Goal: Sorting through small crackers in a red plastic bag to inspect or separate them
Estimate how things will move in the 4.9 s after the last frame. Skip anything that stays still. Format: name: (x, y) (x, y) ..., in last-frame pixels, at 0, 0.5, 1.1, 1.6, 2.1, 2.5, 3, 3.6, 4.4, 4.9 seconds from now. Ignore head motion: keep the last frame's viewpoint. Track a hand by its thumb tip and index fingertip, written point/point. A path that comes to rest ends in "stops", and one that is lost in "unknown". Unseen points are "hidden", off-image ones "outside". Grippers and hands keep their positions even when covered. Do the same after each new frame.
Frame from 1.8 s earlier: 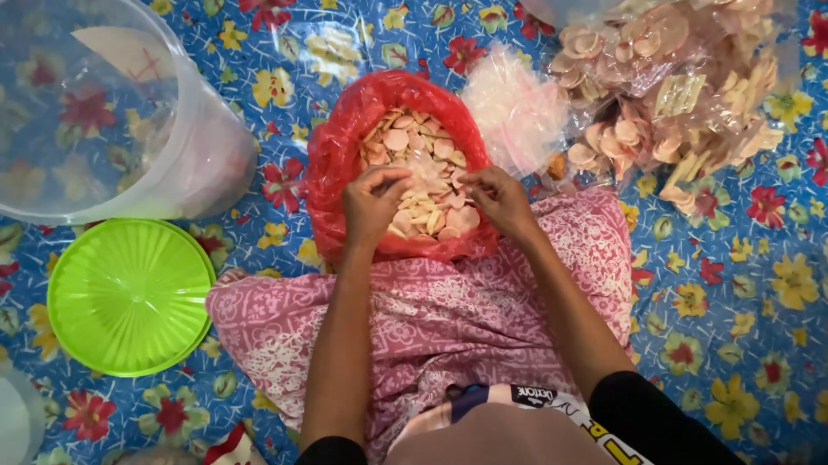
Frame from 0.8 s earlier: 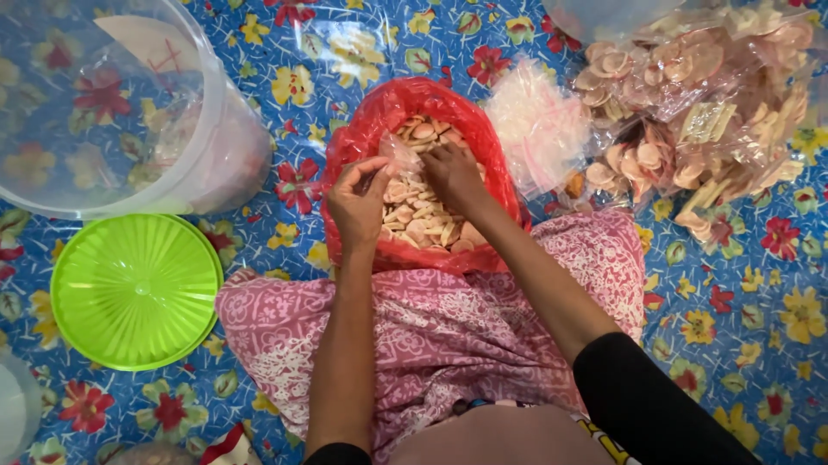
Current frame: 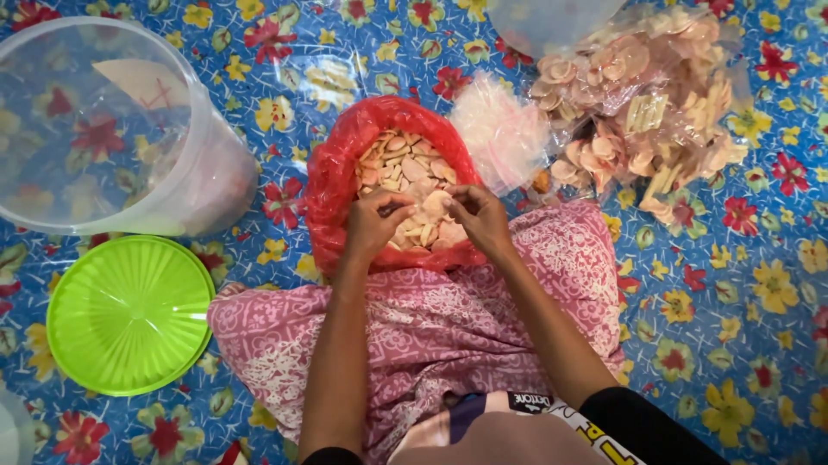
small clear plastic pouch of round pink crackers: (427, 207) (426, 211) (433, 214) (426, 197) (386, 168) (387, 170) (408, 182) (429, 202) (427, 195) (389, 167)
left hand: (415, 211)/(413, 197) (422, 217)/(420, 198) (425, 222)/(430, 204) (413, 202)/(413, 184) (378, 178)/(368, 164) (377, 180)/(367, 166) (397, 190)/(390, 171) (419, 218)/(422, 191) (428, 203)/(424, 171) (378, 173)/(374, 159)
right hand: (447, 201)/(449, 189) (430, 217)/(438, 192) (442, 210)/(449, 203) (443, 190)/(446, 183) (418, 174)/(417, 158) (412, 190)/(414, 165) (441, 188)/(440, 176) (444, 203)/(445, 189) (437, 200)/(444, 192) (435, 206)/(433, 195)

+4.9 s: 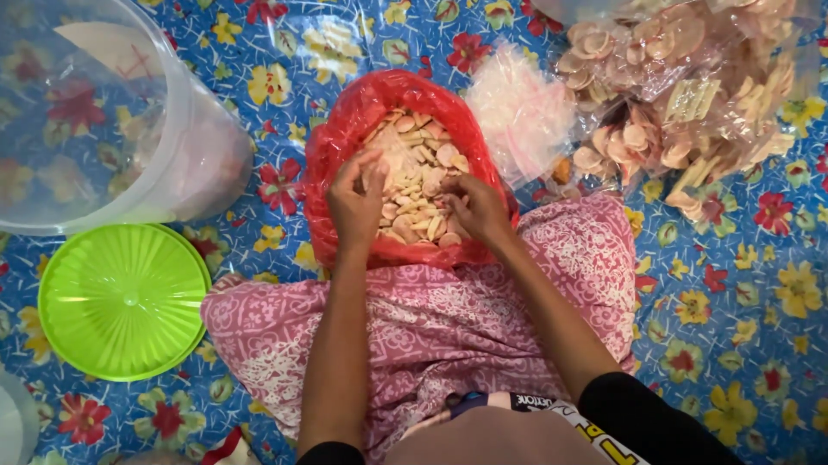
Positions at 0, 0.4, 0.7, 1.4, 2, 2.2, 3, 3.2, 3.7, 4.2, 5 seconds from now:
small clear plastic pouch of round pink crackers: (396, 161) (402, 160) (414, 163) (417, 173) (416, 177) (418, 176) (423, 185) (425, 186) (431, 195) (428, 211) (430, 220)
left hand: (384, 168)/(379, 152) (392, 172)/(388, 157) (400, 180)/(399, 163) (399, 187)/(399, 170) (405, 199)/(408, 182) (407, 197)/(409, 180) (423, 197)/(420, 155) (428, 202)/(418, 161) (425, 204)/(420, 187) (422, 211)/(422, 201) (440, 222)/(435, 223)
right hand: (445, 200)/(443, 188) (434, 196)/(432, 183) (443, 202)/(444, 192) (437, 209)/(439, 199) (426, 206)/(432, 191) (430, 204)/(435, 195) (449, 187)/(453, 176) (452, 180)/(448, 171) (450, 199)/(453, 170) (438, 221)/(446, 187) (447, 224)/(452, 219)

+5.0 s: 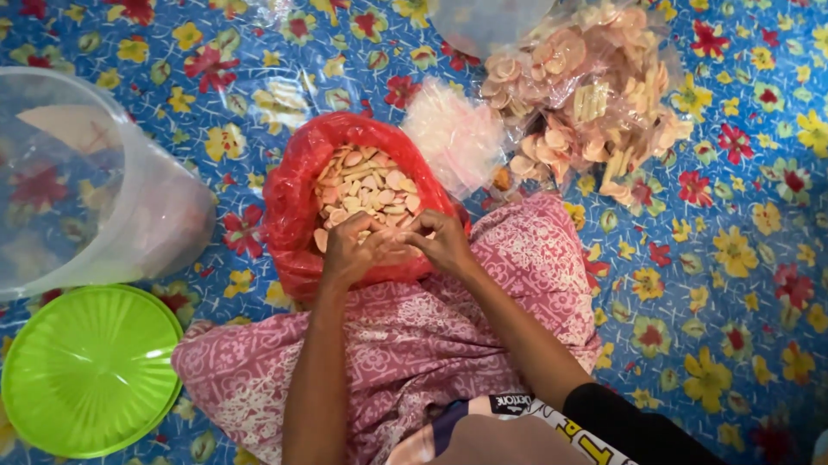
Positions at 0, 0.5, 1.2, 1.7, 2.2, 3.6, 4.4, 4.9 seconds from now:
small clear plastic pouch of round pink crackers: (391, 243) (455, 230) (666, 128) stops
small clear plastic pouch: hidden hidden hidden hidden hidden (475, 206) (426, 236) (408, 241)
left hand: (391, 236)/(387, 238) (376, 207)/(381, 210) (350, 205)/(352, 202) (333, 207)/(336, 202) (337, 215)/(339, 210) (360, 199)/(355, 191) (406, 259)/(381, 223) (381, 266)/(365, 231)
right hand: (399, 238)/(404, 234) (487, 211)/(486, 213) (634, 135)/(631, 117) (470, 179)/(473, 161) (467, 163)/(473, 162) (482, 219)/(483, 217) (452, 238)/(453, 236) (432, 240)/(432, 235)

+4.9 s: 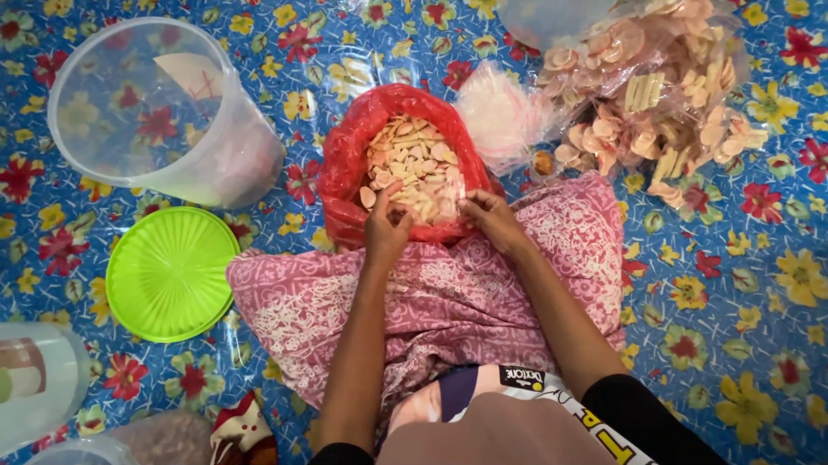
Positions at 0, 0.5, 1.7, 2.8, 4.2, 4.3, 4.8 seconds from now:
small clear plastic pouch: (437, 200) (439, 212) (438, 197) (440, 223) (372, 165) (370, 164) (381, 179)
left hand: (409, 217)/(399, 183) (443, 220)/(436, 210) (423, 198)/(426, 186) (433, 228)/(434, 219) (365, 170)/(361, 166) (365, 171)/(361, 167) (376, 185)/(372, 181)
right hand: (460, 204)/(461, 200) (440, 220)/(440, 217) (452, 207)/(452, 199) (448, 226)/(441, 222) (401, 217)/(398, 201) (400, 218)/(396, 204) (419, 202)/(415, 188)

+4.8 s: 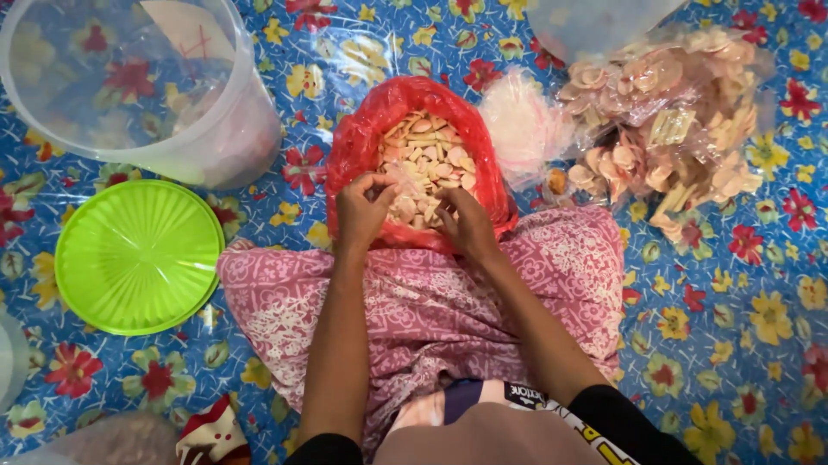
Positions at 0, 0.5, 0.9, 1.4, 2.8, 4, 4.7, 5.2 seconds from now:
small clear plastic pouch: (405, 185) (395, 190) (411, 199) (428, 200) (439, 207) (435, 196) (445, 188) (437, 185)
left hand: (399, 191)/(395, 185) (389, 196)/(386, 189) (399, 199)/(396, 192) (415, 203)/(414, 193) (440, 227)/(439, 188) (414, 184)/(411, 153) (436, 210)/(437, 183) (433, 205)/(426, 174)
right hand: (437, 212)/(437, 197) (409, 228)/(397, 215) (432, 201)/(430, 190) (441, 191)/(441, 182) (443, 209)/(448, 199) (456, 195)/(467, 184) (451, 189)/(459, 167) (438, 191)/(450, 154)

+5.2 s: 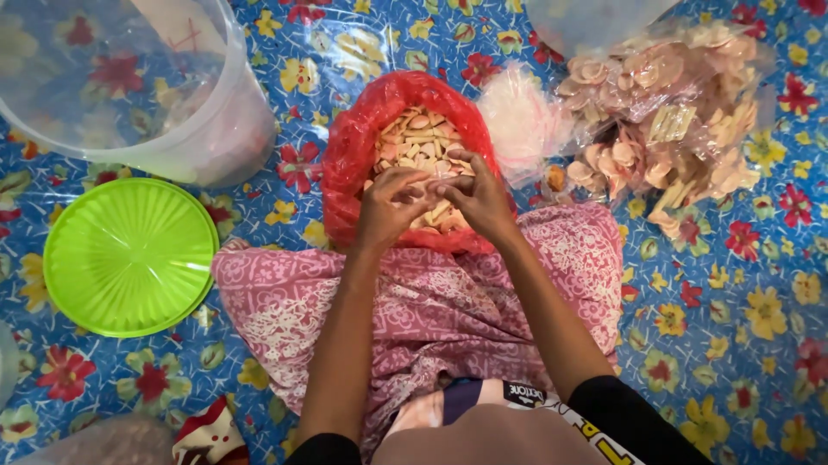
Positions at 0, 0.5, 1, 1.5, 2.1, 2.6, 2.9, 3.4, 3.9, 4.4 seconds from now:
small clear plastic pouch: (437, 185) (419, 188) (418, 175) (411, 179) (407, 163) (413, 184) (412, 190) (419, 191) (402, 175) (393, 166)
left hand: (433, 205)/(426, 174) (428, 206)/(420, 176) (424, 194)/(411, 165) (409, 173)/(395, 154) (411, 176)/(398, 159) (412, 184)/(400, 165) (414, 187)/(402, 170) (421, 185)/(408, 168) (404, 182)/(392, 165) (391, 171)/(376, 150)
right hand: (439, 191)/(451, 153) (426, 191)/(435, 148) (430, 169)/(433, 144) (425, 203)/(423, 185) (436, 183)/(434, 179) (653, 233)/(660, 229) (660, 245)/(669, 246) (645, 242)/(652, 236) (537, 181)/(538, 172) (424, 193)/(426, 170)

